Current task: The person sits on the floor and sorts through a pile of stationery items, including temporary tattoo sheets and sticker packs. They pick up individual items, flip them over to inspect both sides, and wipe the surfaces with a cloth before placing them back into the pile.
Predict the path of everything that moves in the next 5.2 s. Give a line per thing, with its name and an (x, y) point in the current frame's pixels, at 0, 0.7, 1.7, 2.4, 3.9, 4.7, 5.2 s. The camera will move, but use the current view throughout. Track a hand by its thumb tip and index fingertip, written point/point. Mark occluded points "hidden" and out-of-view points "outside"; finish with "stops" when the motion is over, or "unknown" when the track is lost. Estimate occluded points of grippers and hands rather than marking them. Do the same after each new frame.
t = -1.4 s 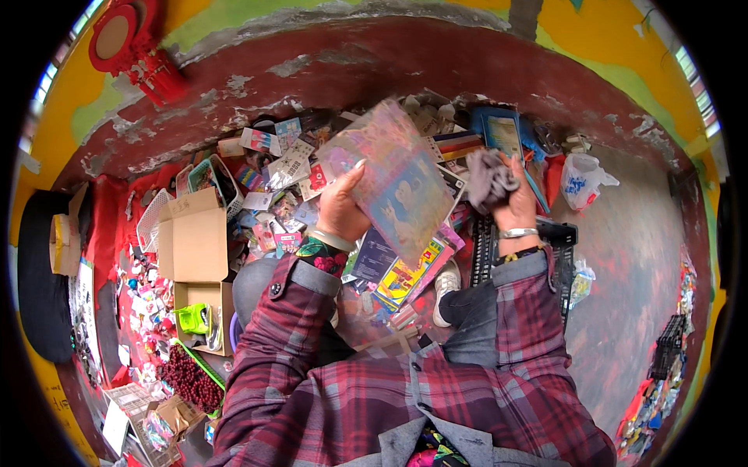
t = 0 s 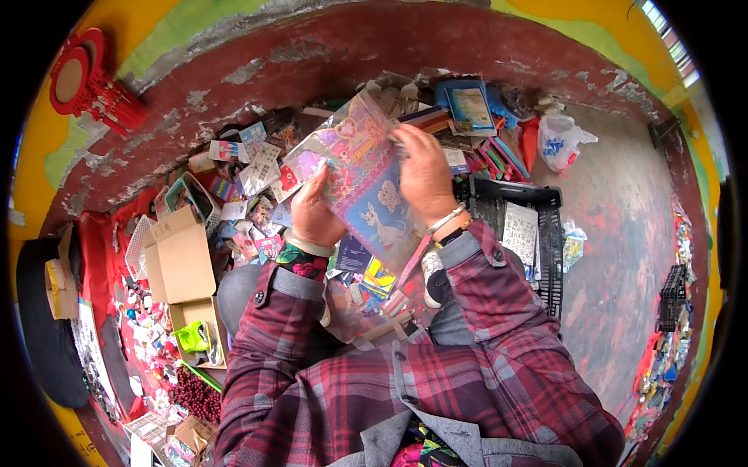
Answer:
pink and blue sticker pack in clear sleeve: (360, 179) (376, 200) (378, 215) (373, 213) (346, 170) (372, 195) (367, 192)
crumpled gray-purple cloth: hidden hidden (401, 201) (403, 203) (432, 221) (416, 213) (403, 217)
left hand: (321, 165)/(349, 149) (374, 198)/(383, 172) (362, 174)/(380, 167) (373, 180)/(385, 168) (282, 152)/(296, 150) (360, 178)/(367, 180) (367, 176)/(373, 183)
right hand: (409, 156)/(397, 131) (374, 175)/(382, 168) (386, 168)/(389, 171) (385, 169)/(388, 174) (405, 201)/(400, 203) (397, 186)/(379, 169) (389, 190)/(374, 176)

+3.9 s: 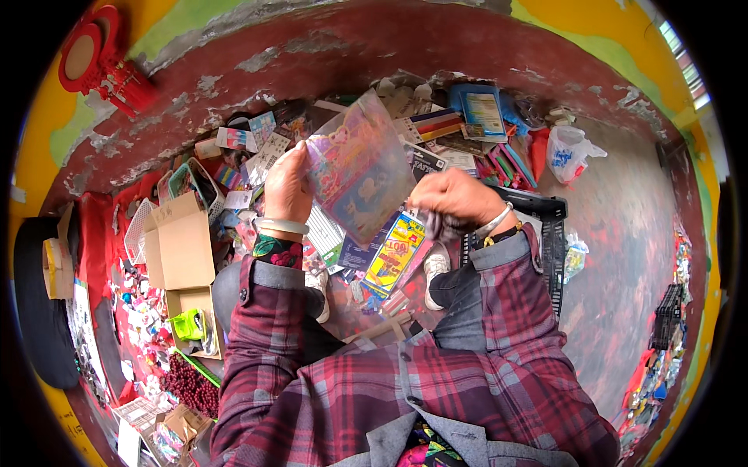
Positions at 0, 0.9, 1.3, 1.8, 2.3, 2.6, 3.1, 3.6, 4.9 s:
pink and blue sticker pack in clear sleeve: (360, 167) (386, 194) (380, 191) (378, 189) (377, 210) (375, 214) (377, 211) (386, 208) (380, 183)
crumpled gray-purple cloth: (444, 224) (429, 215) (415, 219) (416, 221) (417, 219) (415, 217) (420, 220) (413, 222) (436, 199)
left hand: (296, 143)/(310, 143) (375, 176)/(381, 178) (382, 175)/(387, 181) (382, 180)/(388, 182) (378, 178)/(386, 179) (378, 178)/(386, 176) (383, 180)/(388, 178) (383, 185)/(380, 188) (346, 161)/(352, 165)
right hand: (418, 203)/(413, 205) (411, 187)/(394, 168) (403, 190)/(389, 175) (403, 193)/(384, 173) (396, 186)/(386, 175) (396, 179)/(387, 173) (398, 179)/(391, 176) (396, 191)/(392, 183) (430, 153)/(420, 161)

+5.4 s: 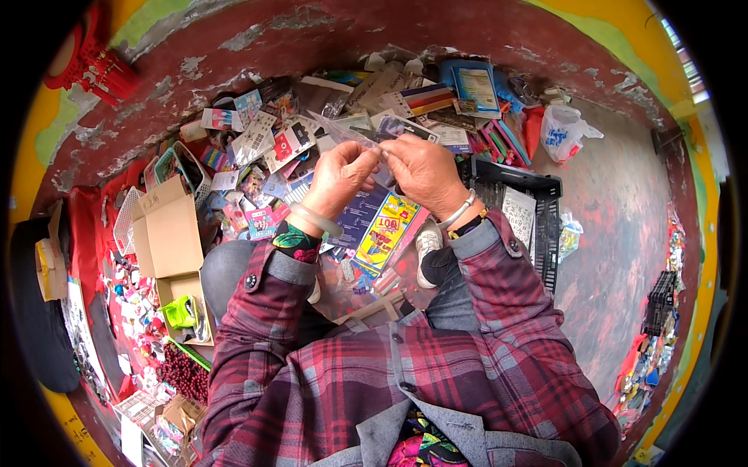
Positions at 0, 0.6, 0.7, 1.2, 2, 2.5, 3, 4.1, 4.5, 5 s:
pink and blue sticker pack in clear sleeve: (365, 158) (369, 158) (371, 160) (366, 182) (367, 184) (359, 160) (353, 146) (342, 142) (341, 137) (375, 114)
crumpled gray-purple cloth: (403, 188) (403, 186) (402, 184) (402, 187) (407, 188) (412, 185) (399, 185) (390, 185) (384, 181) (433, 161)
right hand: (389, 154)/(384, 149) (394, 152)/(388, 142) (394, 152)/(388, 143) (388, 153)/(382, 149) (391, 153)/(387, 155) (397, 143)/(392, 152) (389, 151)/(383, 151) (386, 149)/(385, 152) (388, 149)/(386, 149) (437, 112)/(434, 115)

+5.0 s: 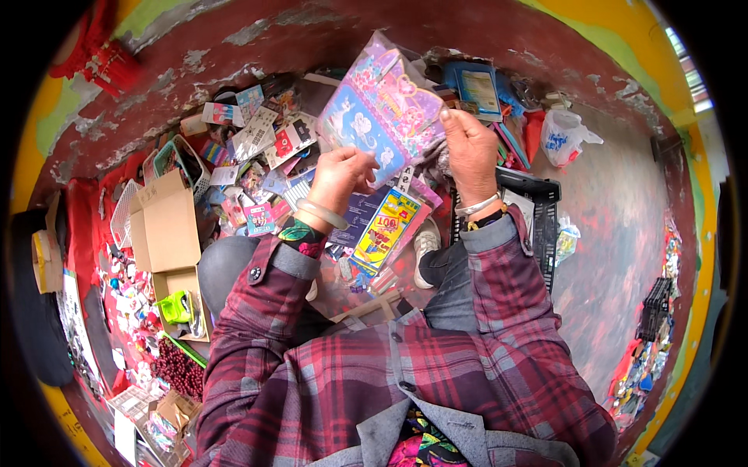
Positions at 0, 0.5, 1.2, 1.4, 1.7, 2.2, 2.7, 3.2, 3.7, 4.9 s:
pink and blue sticker pack in clear sleeve: (382, 112) (349, 129) (346, 134) (355, 122) (404, 108) (364, 128) (370, 130) (373, 134) stops
crumpled gray-purple cloth: (438, 161) (400, 176) (403, 178) (410, 167) (447, 155) (417, 171) stops
left hand: (374, 155)/(374, 166) (388, 144)/(392, 156) (383, 152)/(389, 164) (386, 169)/(386, 179) (376, 185)/(377, 190) (381, 162)/(391, 149) (375, 156)/(388, 148) (369, 142)/(375, 150) (377, 153)/(382, 151) (366, 145)/(372, 153)
right hand: (444, 113)/(441, 116) (401, 142)/(400, 137) (401, 140)/(400, 138) (419, 126)/(418, 128) (462, 104)/(450, 107) (418, 123)/(409, 131) stops

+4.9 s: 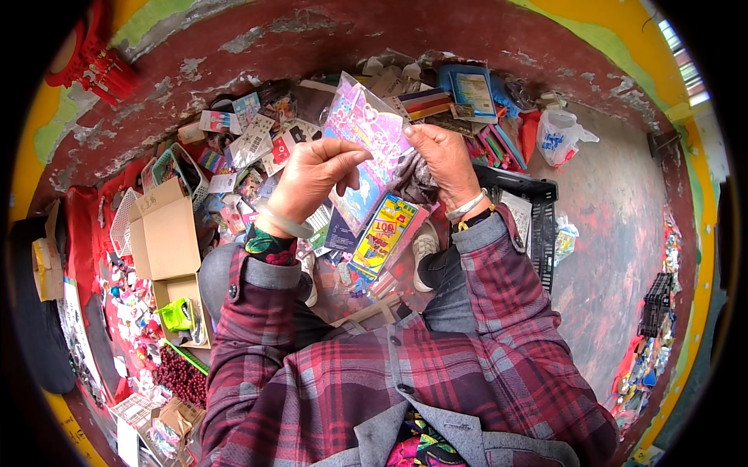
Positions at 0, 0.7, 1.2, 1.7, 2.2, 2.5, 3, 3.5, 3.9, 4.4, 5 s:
pink and blue sticker pack in clear sleeve: (368, 142) (358, 147) (354, 141) (343, 142) (357, 139) (373, 145) (372, 150) (372, 143) (366, 197) (352, 169) (388, 162)
crumpled gray-purple cloth: (413, 179) (407, 184) (399, 184) (382, 193) (392, 181) (414, 177) (411, 175) (424, 171) (451, 187) (440, 161) (400, 183)
left hand: (359, 152)/(365, 159) (364, 164)/(373, 157) (374, 160)/(372, 153) (369, 163)/(365, 162) (360, 158)/(361, 158) (350, 142)/(357, 143) (336, 149)/(357, 118) (329, 154)/(334, 157) (319, 140)/(327, 116) (323, 131)/(330, 119) (379, 157)/(382, 142)
right hand: (409, 131)/(399, 140) (399, 139)/(394, 147) (393, 141)/(388, 149) (375, 158)/(374, 161) (394, 143)/(394, 147) (413, 128)/(411, 138) (410, 128)/(410, 142) (415, 126)/(410, 133) (436, 147)/(426, 156) (441, 119)/(437, 120) (394, 143)/(394, 141)

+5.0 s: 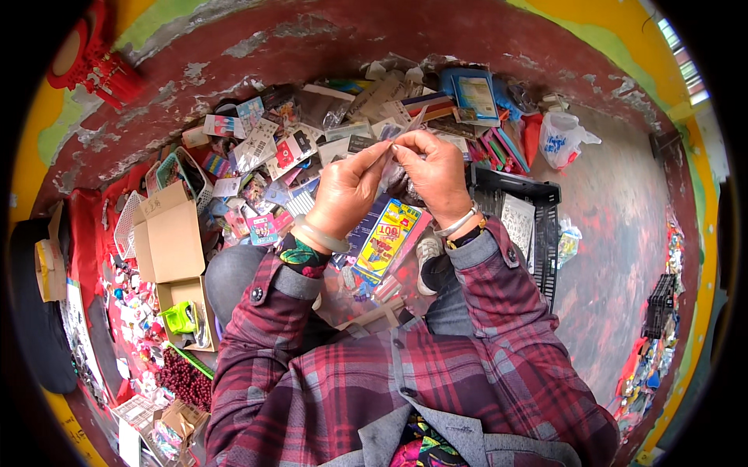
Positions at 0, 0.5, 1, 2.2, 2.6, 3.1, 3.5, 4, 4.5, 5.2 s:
pink and blue sticker pack in clear sleeve: (392, 166) (395, 149) (387, 191) (397, 130) (394, 176) (394, 158) (370, 138) (394, 138) (387, 130) (355, 145)
left hand: (383, 161)/(386, 146) (387, 169)/(390, 153) (378, 158)/(386, 149) (389, 162)/(393, 147) (378, 155)/(389, 146) (367, 149)/(385, 141) (334, 130)/(352, 118) (377, 151)/(386, 138) (336, 135)/(355, 126) (295, 127)/(305, 118)
right hand: (398, 147)/(397, 145) (397, 153)/(395, 153) (392, 151)/(390, 152) (397, 151)/(398, 149) (396, 148)/(393, 152) (392, 150)/(388, 152) (391, 145)/(382, 148) (390, 141)/(385, 151) (395, 138)/(392, 147) (392, 150)/(387, 157)

